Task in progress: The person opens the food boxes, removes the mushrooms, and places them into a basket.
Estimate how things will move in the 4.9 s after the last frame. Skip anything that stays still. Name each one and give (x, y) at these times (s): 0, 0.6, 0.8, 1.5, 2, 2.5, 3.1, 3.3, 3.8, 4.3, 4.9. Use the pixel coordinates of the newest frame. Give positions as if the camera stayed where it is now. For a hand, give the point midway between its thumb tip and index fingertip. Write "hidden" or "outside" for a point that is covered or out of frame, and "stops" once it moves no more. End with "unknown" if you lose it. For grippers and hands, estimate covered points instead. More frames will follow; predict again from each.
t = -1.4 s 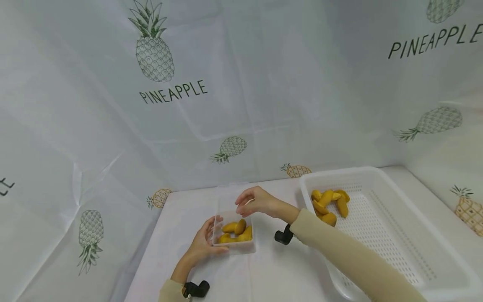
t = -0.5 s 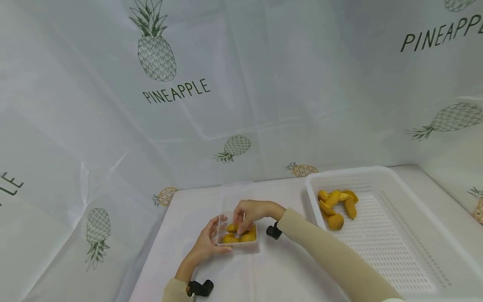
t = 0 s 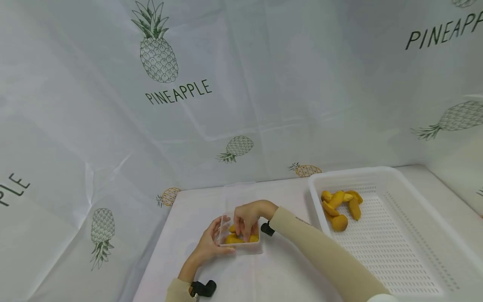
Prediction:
plump yellow mushroom: (252, 237) (251, 237) (251, 237) (245, 235) (242, 227) (260, 203) (315, 190) (333, 195) (351, 207) (389, 244) (389, 244)
right hand: (243, 243) (248, 245) (248, 245) (241, 234) (242, 219) (264, 196) (321, 182) (340, 186) (354, 194) (334, 182) (288, 186)

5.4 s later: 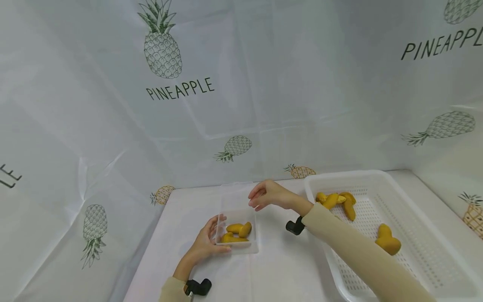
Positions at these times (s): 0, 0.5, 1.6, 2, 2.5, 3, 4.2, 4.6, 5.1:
long-stemmed yellow mushroom: (233, 239) (233, 239) (233, 239) (233, 239) (234, 239) (234, 239) (250, 206) (283, 189) (332, 193)
right hand: (251, 204) (235, 222) (233, 225) (227, 234) (227, 240) (228, 240) (244, 198) (279, 180) (331, 183)

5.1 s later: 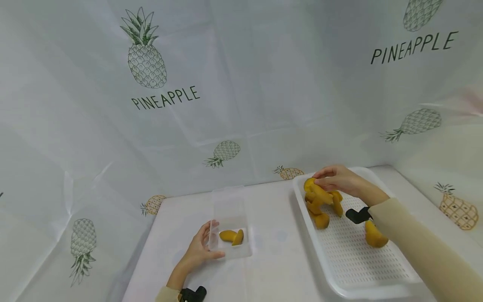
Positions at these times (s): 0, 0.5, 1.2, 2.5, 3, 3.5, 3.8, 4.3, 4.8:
long-stemmed yellow mushroom: (318, 191) (338, 212) stops
yellow mushroom with brownish cap: (232, 237) (232, 237) (232, 237) (232, 237) (230, 237) (228, 241) (227, 241) (227, 240) (223, 231)
right hand: (317, 182) (332, 189) (268, 188) (224, 231) (226, 236) (225, 241) (225, 242) (224, 240) (221, 231)

